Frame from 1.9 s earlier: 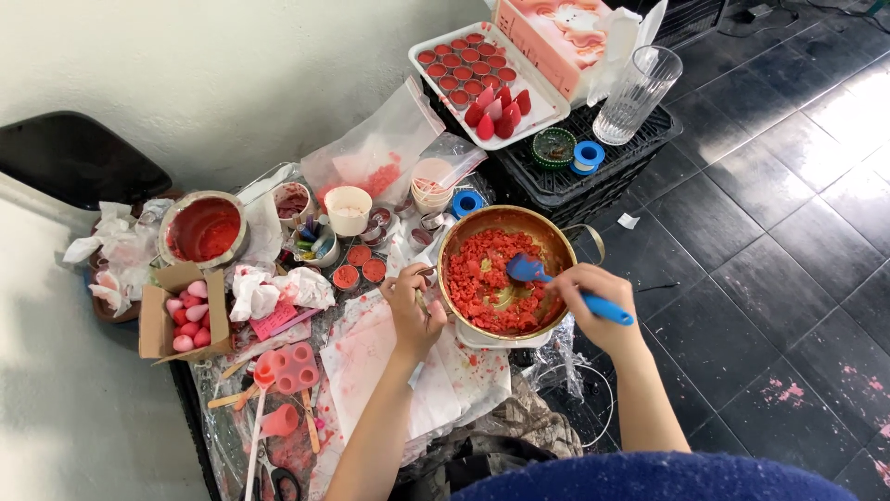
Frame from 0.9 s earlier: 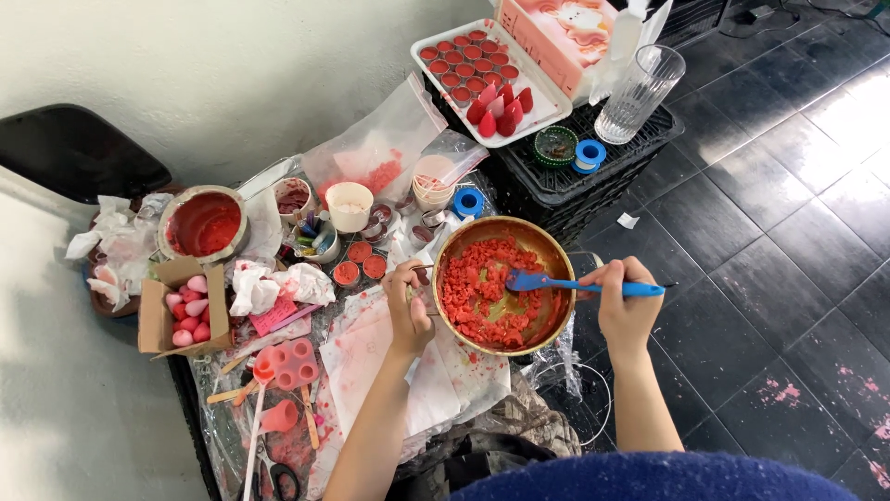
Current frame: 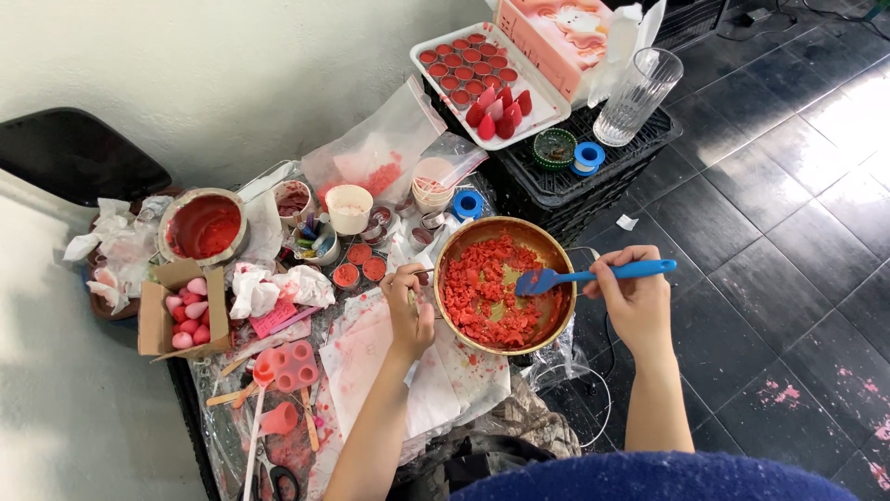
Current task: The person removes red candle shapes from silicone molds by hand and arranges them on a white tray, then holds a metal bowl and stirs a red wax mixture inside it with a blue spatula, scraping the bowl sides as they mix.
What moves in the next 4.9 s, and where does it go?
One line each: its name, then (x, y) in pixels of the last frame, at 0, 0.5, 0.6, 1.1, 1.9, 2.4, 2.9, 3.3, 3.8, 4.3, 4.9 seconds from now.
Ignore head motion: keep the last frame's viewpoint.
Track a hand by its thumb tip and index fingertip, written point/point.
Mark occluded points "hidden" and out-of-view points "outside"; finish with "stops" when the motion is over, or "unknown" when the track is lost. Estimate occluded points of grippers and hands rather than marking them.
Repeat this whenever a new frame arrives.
blue spatula: (592, 274) (576, 263) (578, 261) (584, 268) (575, 260) (581, 254) (569, 249) (560, 247) (578, 253) (553, 252) (536, 287)
right hand: (603, 264)/(618, 261) (586, 255)/(603, 252) (589, 252)/(602, 250) (598, 255)/(614, 254) (581, 255)/(601, 247) (593, 242)/(611, 235) (573, 240)/(589, 232) (561, 243)/(575, 235) (579, 248)/(597, 242) (554, 248)/(570, 243) (541, 298)/(543, 298)

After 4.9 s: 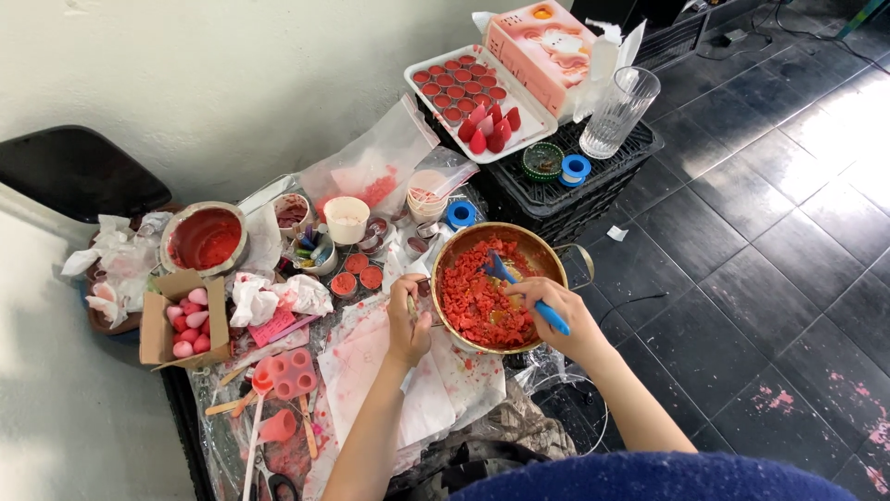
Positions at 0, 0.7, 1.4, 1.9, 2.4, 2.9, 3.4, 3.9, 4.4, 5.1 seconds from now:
blue spatula: (527, 294) (576, 268) (558, 251) (553, 226) (525, 275) (551, 228) (539, 228) (534, 244) (526, 286) (536, 317)
right hand: (533, 305)/(534, 304) (575, 265)/(586, 260) (558, 252)/(566, 245) (552, 221)/(562, 214) (537, 284)/(535, 280) (556, 222)/(560, 218) (539, 224)/(540, 220) (542, 237)/(541, 235) (539, 270)/(534, 292) (530, 313)/(523, 324)

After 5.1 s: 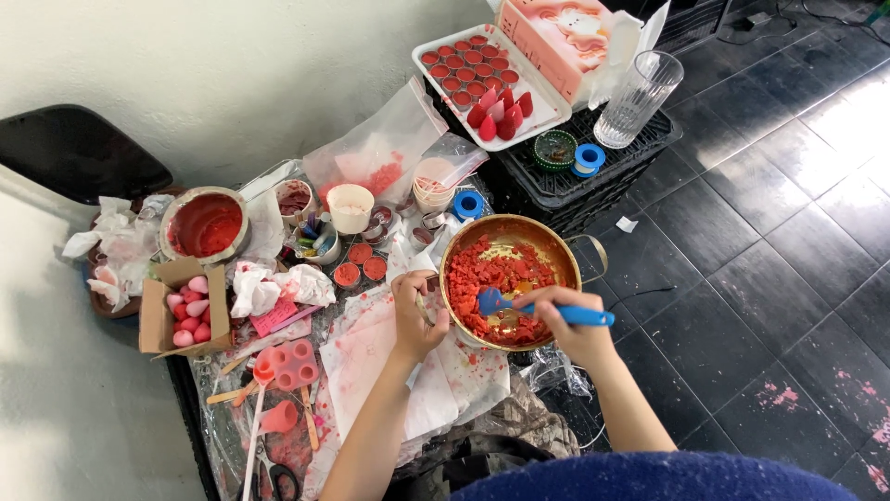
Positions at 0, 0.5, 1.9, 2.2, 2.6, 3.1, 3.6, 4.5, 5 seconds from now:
blue spatula: (544, 309) (551, 296) (531, 273) (556, 262) (556, 269) (545, 239) (553, 251) (540, 234) (534, 233)
right hand: (538, 305)/(530, 316) (548, 278)/(538, 301) (529, 252)/(522, 269) (568, 240)/(555, 259) (557, 251)/(550, 274) (534, 239)/(550, 238) (535, 256)/(540, 251) (531, 239)/(540, 236) (526, 238)/(535, 236)

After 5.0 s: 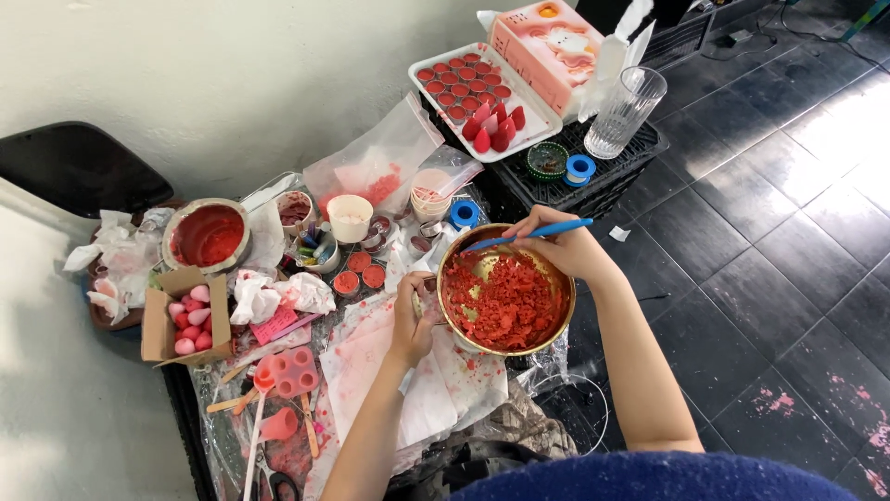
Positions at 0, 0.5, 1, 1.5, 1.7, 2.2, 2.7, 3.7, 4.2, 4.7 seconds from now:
blue spatula: (526, 235) (519, 223) (506, 255) (582, 267) (565, 277) (600, 263) (588, 258) (599, 278) (567, 324) (530, 278)
left hand: (435, 311)/(427, 288) (434, 310)/(428, 280) (435, 311)/(424, 291) (436, 312)/(425, 291) (438, 311)/(425, 293) (439, 310)/(425, 291) (439, 309)/(425, 294) (451, 320)/(425, 300) (454, 316)/(426, 299) (456, 314)/(427, 300)
right hand: (518, 241)/(527, 239) (513, 224)/(515, 224) (507, 245)/(504, 255) (588, 251)/(579, 273) (565, 266)/(558, 283) (600, 247)/(587, 265) (591, 254)/(589, 249) (597, 268)/(589, 273) (561, 306)/(557, 317) (522, 269)/(517, 279)

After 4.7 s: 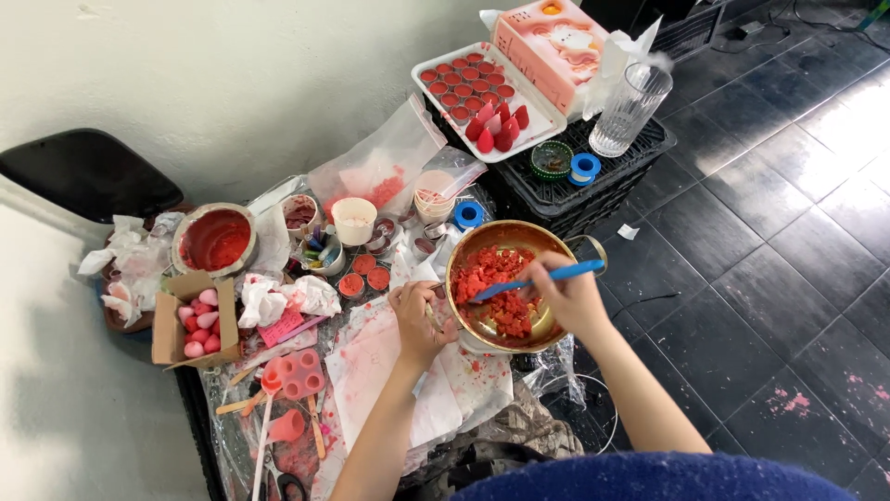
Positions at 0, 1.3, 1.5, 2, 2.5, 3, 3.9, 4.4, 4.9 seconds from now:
blue spatula: (535, 281) (538, 279) (576, 266) (540, 283) (528, 260) (535, 255) (560, 272) (542, 269) (593, 265)
left hand: (461, 316)/(433, 302) (441, 313)/(428, 298) (440, 312)/(427, 296) (441, 309)/(426, 294) (440, 311)/(428, 298) (440, 311)/(428, 297) (441, 312)/(428, 297) (443, 314)/(430, 300) (448, 313)/(430, 300)
right hand: (528, 272)/(523, 281) (538, 266)/(533, 272) (575, 245)/(564, 268) (530, 263)/(525, 290) (517, 235)/(515, 260) (526, 235)/(523, 263) (547, 256)/(546, 276) (544, 249)/(538, 263) (575, 248)/(583, 265)

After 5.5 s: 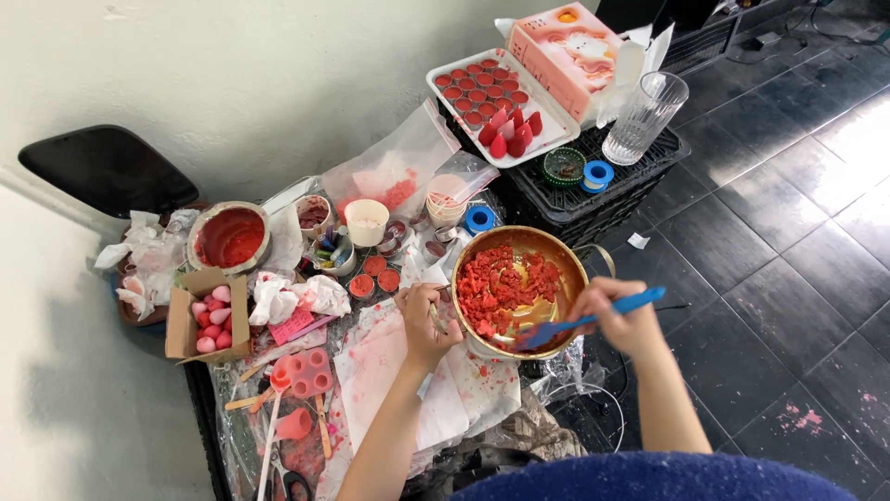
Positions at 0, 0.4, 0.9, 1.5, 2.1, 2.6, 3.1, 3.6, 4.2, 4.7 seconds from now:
blue spatula: (588, 317) (541, 310) (539, 316) (528, 237) (506, 245) (580, 246) (572, 232) (524, 233) (567, 234) (527, 235)
right hand: (596, 287)/(585, 310) (526, 305)/(523, 305) (529, 302)/(524, 316) (525, 214)/(519, 231) (491, 224)/(496, 249) (555, 243)/(567, 230) (559, 233)/(566, 232) (510, 240)/(517, 240) (552, 235)/(551, 236) (517, 244)/(510, 242)

